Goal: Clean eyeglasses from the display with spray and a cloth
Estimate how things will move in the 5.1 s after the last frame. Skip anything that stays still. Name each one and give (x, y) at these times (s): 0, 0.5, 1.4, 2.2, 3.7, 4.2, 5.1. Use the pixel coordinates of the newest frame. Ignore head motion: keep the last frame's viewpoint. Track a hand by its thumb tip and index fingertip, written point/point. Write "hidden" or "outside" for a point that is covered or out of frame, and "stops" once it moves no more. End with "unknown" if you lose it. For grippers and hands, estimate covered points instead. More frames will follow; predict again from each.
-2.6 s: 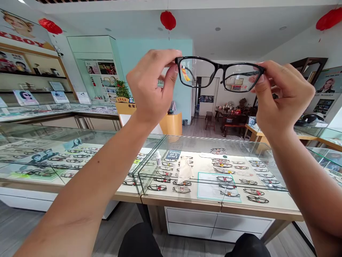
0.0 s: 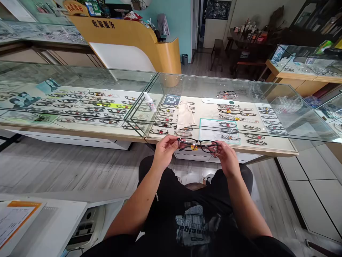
black-framed eyeglasses with orange tag: (199, 145) (201, 159) (206, 140) (208, 138) (208, 141) stops
left hand: (179, 142)/(179, 140) (188, 151)/(188, 149) (205, 146)/(205, 146) (206, 138)/(204, 141) (207, 142)/(202, 146) (209, 142)/(204, 146) (209, 143)/(204, 147)
right hand: (221, 144)/(213, 144) (202, 159)/(196, 161) (205, 142)/(202, 144) (212, 142)/(210, 143) (214, 146)/(215, 142) (212, 148)/(211, 141) (213, 146)/(211, 142)

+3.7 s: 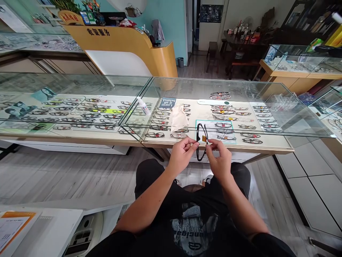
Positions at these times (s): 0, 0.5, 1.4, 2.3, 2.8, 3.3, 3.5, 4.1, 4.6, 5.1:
black-framed eyeglasses with orange tag: (201, 142) (201, 143) (201, 144) (206, 144) (208, 144) (206, 146) (206, 145) (222, 97) (222, 99) (220, 101)
left hand: (199, 143)/(196, 147) (201, 143)/(197, 148) (202, 144)/(197, 149) (206, 145)/(201, 149) (207, 145)/(201, 149) (208, 146)/(202, 150) (207, 145)/(201, 149) (218, 97)/(216, 97) (219, 100)/(219, 99) (216, 102)/(216, 101)
right hand: (207, 146)/(208, 143) (205, 148)/(204, 142) (205, 147)/(204, 143) (207, 146)/(208, 148) (219, 143)/(220, 148) (207, 148)/(207, 151) (208, 147)/(207, 150) (235, 138)/(232, 135) (238, 139)/(235, 134) (238, 138)/(235, 134)

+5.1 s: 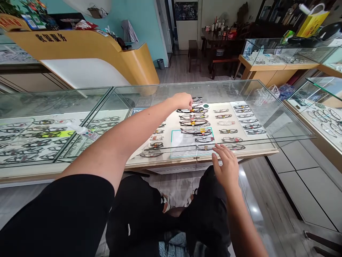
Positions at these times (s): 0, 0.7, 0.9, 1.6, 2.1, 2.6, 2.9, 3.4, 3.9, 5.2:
thin round-framed eyeglasses: (196, 104) (196, 104) (193, 101) (158, 119) (160, 132) (161, 132) (161, 132) (160, 132) (160, 131) (154, 129)
left hand: (190, 110)/(190, 109) (190, 106)/(190, 104) (190, 104)/(190, 102) (155, 120)/(155, 123) (157, 133)/(157, 135) (157, 134)/(159, 134) (157, 135)/(159, 133) (156, 134)/(158, 134) (155, 132)/(158, 134) (151, 129)/(155, 128)
right hand: (214, 155)/(212, 150) (214, 155)/(211, 154) (214, 155)/(211, 154) (202, 147)/(201, 148) (159, 137)/(164, 136) (158, 140)/(161, 135) (157, 141)/(160, 134) (159, 141)/(164, 136) (175, 128)/(179, 127) (170, 132)/(172, 134)

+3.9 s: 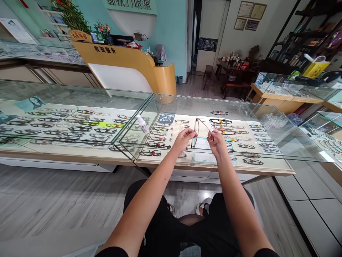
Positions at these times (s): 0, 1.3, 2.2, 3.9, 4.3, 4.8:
thin round-framed eyeglasses: (196, 133) (192, 130) (203, 139) (215, 175) (202, 183) (201, 184)
small white spray bottle: (143, 124) (143, 124) (143, 124) (142, 144) (162, 171) (187, 177)
left hand: (196, 132)/(195, 135) (192, 129)/(192, 130) (203, 141)/(201, 141) (134, 133)/(150, 145) (156, 153)/(162, 183) (192, 167)/(183, 184)
right hand: (211, 132)/(213, 132) (208, 134)/(208, 136) (201, 151)/(206, 140) (214, 178)/(207, 177) (202, 182)/(194, 186) (201, 184)/(192, 190)

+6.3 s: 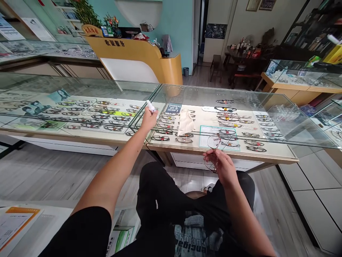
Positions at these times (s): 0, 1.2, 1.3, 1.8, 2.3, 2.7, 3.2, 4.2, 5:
thin round-framed eyeglasses: (213, 152) (212, 152) (212, 153) (211, 153) (209, 154) (208, 155) (207, 154) (207, 152) (203, 151)
cream cleaning cloth: (186, 122) (186, 122) (186, 122) (181, 126) (180, 126) (175, 129) (161, 123) (189, 142) (191, 139)
left hand: (156, 112)/(154, 109) (182, 126)/(189, 137) (183, 125)/(189, 136) (177, 134)/(178, 136) (180, 134)/(178, 136) (174, 137)/(172, 137) (165, 117)/(171, 115) (188, 130)/(184, 134) (195, 140)/(195, 146)
right hand: (216, 150)/(208, 153) (215, 152)/(207, 154) (215, 152)/(207, 155) (214, 153)/(206, 155) (211, 153)/(204, 156) (210, 154)/(203, 157) (210, 153)/(203, 156) (210, 152)/(203, 155) (205, 150)/(198, 154)

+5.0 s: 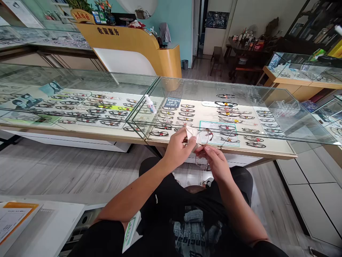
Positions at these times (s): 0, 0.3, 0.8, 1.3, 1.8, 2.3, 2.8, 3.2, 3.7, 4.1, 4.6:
thin round-framed eyeglasses: (203, 148) (201, 148) (198, 149) (197, 150) (196, 152) (194, 151) (195, 152) stops
cream cleaning cloth: (191, 135) (196, 138) (196, 139) (197, 140) (194, 146) (199, 141) stops
left hand: (195, 136)/(194, 142) (195, 142)/(201, 137) (194, 139)/(191, 146) (201, 138)/(192, 145) (198, 139)/(197, 144) (198, 143)/(199, 140) (199, 144)/(201, 140) (199, 143)/(200, 142) (196, 137)/(195, 142) (195, 135)/(194, 148) (202, 147)/(197, 146)
right hand: (205, 147)/(198, 150) (203, 147)/(196, 151) (199, 149)/(191, 153) (197, 149)/(190, 154) (196, 151)/(189, 157) (195, 150)/(189, 156) (198, 150)/(192, 157) (196, 152)/(190, 156) (197, 154)/(191, 161) (197, 152)/(190, 159) (198, 152)/(193, 158)

